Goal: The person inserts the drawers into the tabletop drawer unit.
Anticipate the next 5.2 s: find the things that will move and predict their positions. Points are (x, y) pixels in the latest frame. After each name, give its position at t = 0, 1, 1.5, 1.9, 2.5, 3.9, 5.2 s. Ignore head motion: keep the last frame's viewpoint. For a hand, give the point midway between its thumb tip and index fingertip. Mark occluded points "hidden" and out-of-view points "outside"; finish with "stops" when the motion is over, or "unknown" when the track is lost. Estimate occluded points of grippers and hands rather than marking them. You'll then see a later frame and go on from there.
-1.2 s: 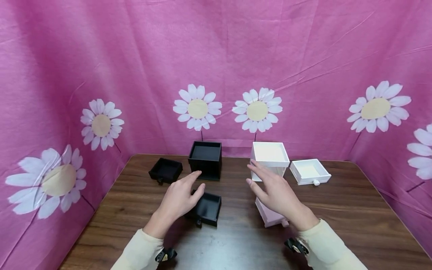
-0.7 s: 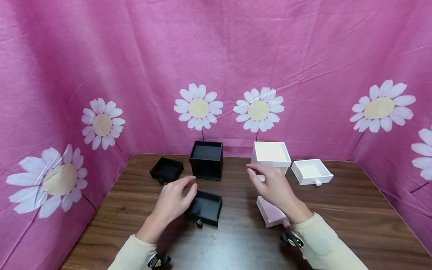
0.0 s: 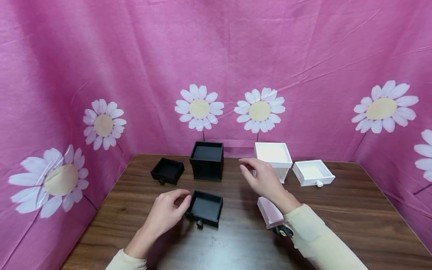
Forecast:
black drawer with knob: (205, 208) (205, 208) (205, 208) (205, 208) (203, 208) (199, 205) (201, 193)
left hand: (194, 198) (196, 219) (198, 226) (201, 227) (206, 228) (202, 222) (205, 208)
right hand: (245, 165) (234, 157) (227, 154) (225, 151) (221, 151) stops

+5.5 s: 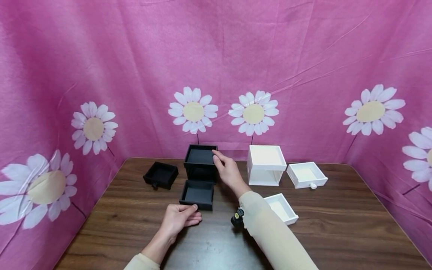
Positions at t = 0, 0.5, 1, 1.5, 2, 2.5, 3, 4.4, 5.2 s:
black drawer with knob: (197, 195) (197, 192) (200, 190) (199, 188) (200, 186) (200, 186) (200, 185) (201, 183) (201, 180)
left hand: (200, 209) (202, 206) (203, 205) (202, 202) (204, 201) (204, 202) (203, 200) (204, 197) (205, 191)

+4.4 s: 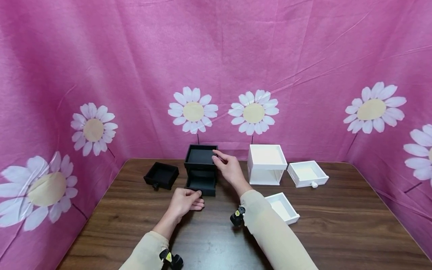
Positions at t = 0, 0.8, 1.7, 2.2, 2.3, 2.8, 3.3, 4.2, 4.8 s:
left hand: (205, 197) (206, 191) (207, 185) (207, 184) (206, 183) (201, 188) (195, 190) (180, 191) (171, 194)

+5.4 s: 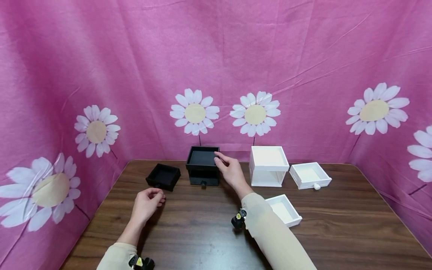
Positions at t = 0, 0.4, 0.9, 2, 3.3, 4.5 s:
black drawer with knob: (163, 177) (163, 177) (163, 176) (164, 177) (164, 180) (168, 185)

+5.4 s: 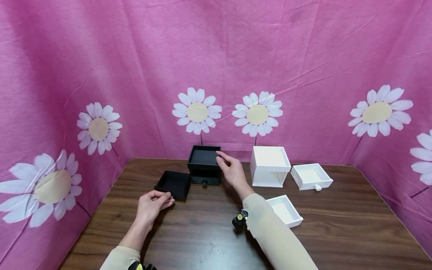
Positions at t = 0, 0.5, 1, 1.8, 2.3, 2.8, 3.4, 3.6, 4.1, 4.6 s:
black drawer with knob: (173, 184) (173, 187) (177, 189) (190, 188) (196, 186) (198, 185) (199, 185) stops
left hand: (172, 198) (172, 200) (176, 202) (189, 202) (196, 201) (197, 200) (199, 200) (200, 200) (202, 199) (203, 198)

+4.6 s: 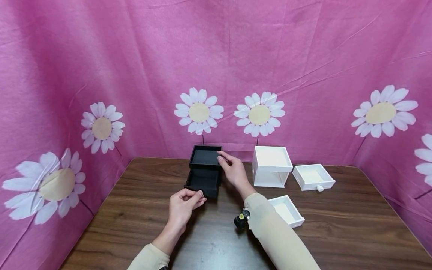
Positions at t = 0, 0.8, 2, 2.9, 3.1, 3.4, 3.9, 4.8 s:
black drawer with knob: (203, 183) (203, 182) (205, 176) (206, 173) stops
left hand: (204, 197) (206, 195) (208, 183) (209, 179) (209, 179) (209, 178) stops

